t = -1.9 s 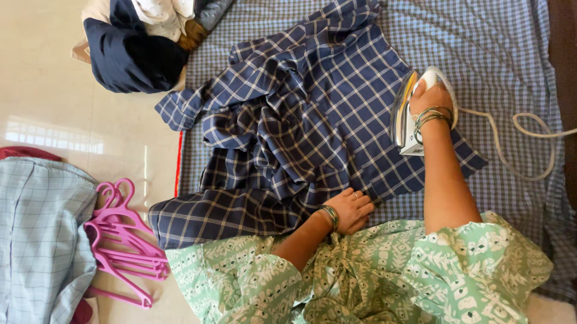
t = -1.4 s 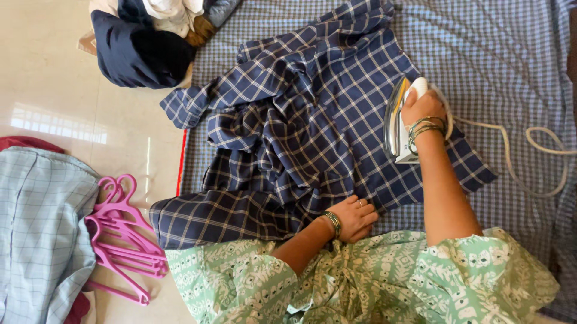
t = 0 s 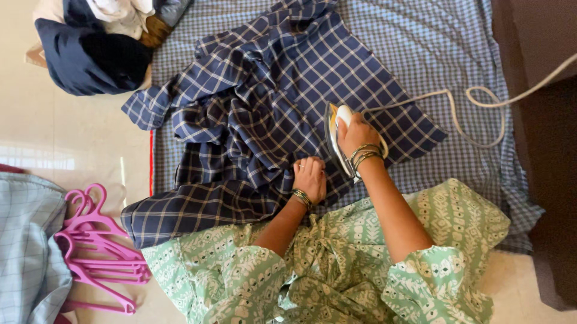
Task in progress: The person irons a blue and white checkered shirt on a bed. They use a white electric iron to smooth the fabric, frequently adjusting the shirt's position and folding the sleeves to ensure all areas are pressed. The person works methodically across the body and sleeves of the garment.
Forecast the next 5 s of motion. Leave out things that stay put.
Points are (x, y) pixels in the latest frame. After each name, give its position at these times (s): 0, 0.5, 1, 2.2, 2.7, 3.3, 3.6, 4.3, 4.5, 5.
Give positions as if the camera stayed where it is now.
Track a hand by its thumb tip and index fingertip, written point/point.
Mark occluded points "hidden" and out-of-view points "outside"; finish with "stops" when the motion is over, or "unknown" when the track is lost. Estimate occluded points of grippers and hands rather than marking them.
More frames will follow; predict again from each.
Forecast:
white electric iron: (349, 141) (407, 146) (459, 149) (461, 30) (463, 37) (459, 31) stops
navy and white checkered shirt: (275, 126) (275, 126) (275, 126) (275, 126) (275, 126) (278, 119) (283, 113) (299, 164) (297, 172) (291, 154)
left hand: (323, 175)/(324, 165) (344, 190)/(349, 173) (348, 194)/(351, 167) (349, 197)/(350, 165) (349, 199)/(349, 165) (345, 199)/(351, 169) (332, 176)/(333, 152) (294, 269)/(317, 251) (306, 310)/(312, 267) (345, 178)/(346, 153)
right hand: (339, 120)/(355, 122) (399, 123)/(416, 126) (453, 129)/(471, 132) (460, 53)/(471, 41) (464, 59)/(473, 50) (410, 125)/(428, 120) (432, 105)/(441, 107) (488, 211)/(487, 200) (459, 230)/(470, 206) (378, 149)/(386, 130)

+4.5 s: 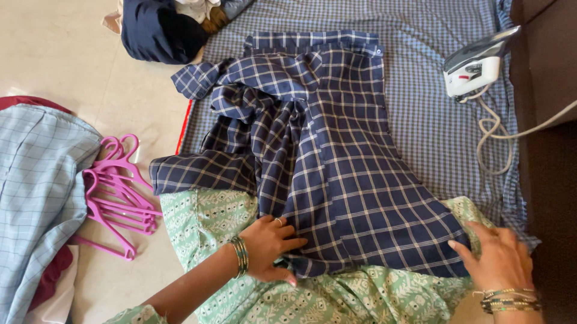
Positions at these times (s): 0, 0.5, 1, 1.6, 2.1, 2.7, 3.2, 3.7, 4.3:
white electric iron: (475, 67) (475, 67) (473, 69) (370, 152) (367, 148) (372, 131) (363, 131) (363, 109) (371, 93)
navy and white checkered shirt: (311, 157) (308, 152) (308, 152) (308, 152) (308, 152) (300, 146) (300, 144) (297, 144) (306, 143)
left hand: (292, 273)/(306, 238) (353, 178)/(358, 157) (344, 180)/(352, 159) (325, 152)/(327, 138) (309, 163)/(301, 132) (293, 118)/(291, 117) (293, 113)/(285, 102) (335, 55)/(339, 46) (352, 50)/(355, 40)
right hand: (451, 241)/(466, 222) (388, 162)/(399, 149) (473, 81)/(496, 65) (378, 134)/(396, 137) (379, 127)/(376, 141) (391, 111)/(389, 124) (376, 118)/(376, 132) (370, 101)/(373, 118) (377, 96)/(376, 111)

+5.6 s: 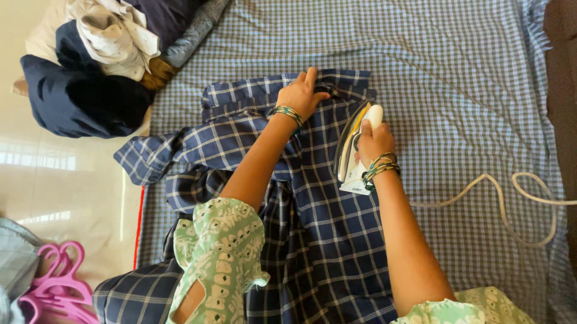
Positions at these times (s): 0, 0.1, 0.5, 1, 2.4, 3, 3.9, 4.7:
white electric iron: (360, 148) (360, 151) (361, 150) (352, 147) (340, 168) (328, 167) (313, 162) (321, 206)
left hand: (323, 97)/(311, 78) (319, 109)/(308, 88) (324, 100)/(313, 87) (324, 92)/(323, 81) (274, 161)/(268, 136) (268, 165)/(261, 139) stops
right hand: (364, 121)/(366, 136) (360, 126)/(364, 141) (357, 126)/(364, 139) (345, 122)/(356, 133) (332, 141)/(344, 151) (318, 142)/(333, 151) (303, 140)/(319, 145) (311, 186)/(328, 190)

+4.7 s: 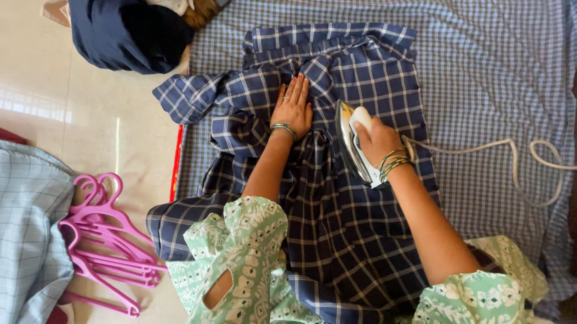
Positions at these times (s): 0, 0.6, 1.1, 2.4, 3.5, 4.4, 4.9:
white electric iron: (363, 145) (359, 156) (354, 177) (405, 122) (363, 90) (406, 163) (371, 179)
right hand: (358, 124)/(370, 132) (354, 136)/(366, 146) (347, 161)/(360, 170) (425, 89)/(420, 106) (371, 58)/(375, 73) (425, 140)/(422, 155) (376, 160)/(382, 171)

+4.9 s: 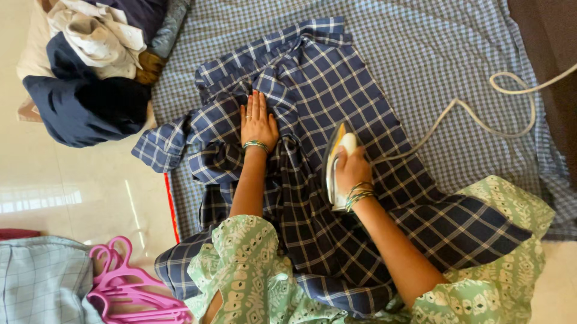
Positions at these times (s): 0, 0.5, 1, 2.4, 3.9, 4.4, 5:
white electric iron: (343, 167) (389, 158) (437, 124) (452, 2) (452, 2) (435, 5) (343, 116)
navy and white checkered shirt: (288, 160) (288, 160) (288, 160) (308, 156) (296, 179) stops
left hand: (271, 115)/(259, 92) (269, 114)/(258, 91) (268, 115)/(257, 92) (284, 126)/(284, 118) (301, 143)/(298, 120) (279, 135)/(267, 115) (287, 142)/(262, 121)
right hand: (343, 146)/(355, 153) (390, 141)/(405, 146) (432, 100)/(442, 109) (388, 156)/(392, 145) (423, 67)/(449, 48) (431, 17)/(440, 5) (331, 109)/(350, 100)

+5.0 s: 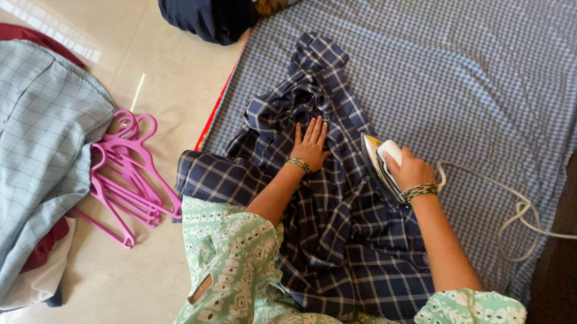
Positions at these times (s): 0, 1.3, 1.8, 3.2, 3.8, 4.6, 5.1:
white electric iron: (389, 167) (356, 120) (389, 172) (462, 176) (385, 173) (346, 112) (408, 167)
left hand: (330, 153)/(325, 123) (331, 157)/(324, 128) (328, 156)/(322, 127) (363, 145)/(372, 143) (332, 150)/(345, 141) (325, 131)/(332, 124) (345, 155)/(364, 141)
right hand: (387, 156)/(404, 160) (348, 103)/(367, 109) (386, 154)/(404, 161) (466, 162)/(482, 171) (385, 160)/(400, 163) (344, 100)/(361, 105) (407, 152)/(424, 162)

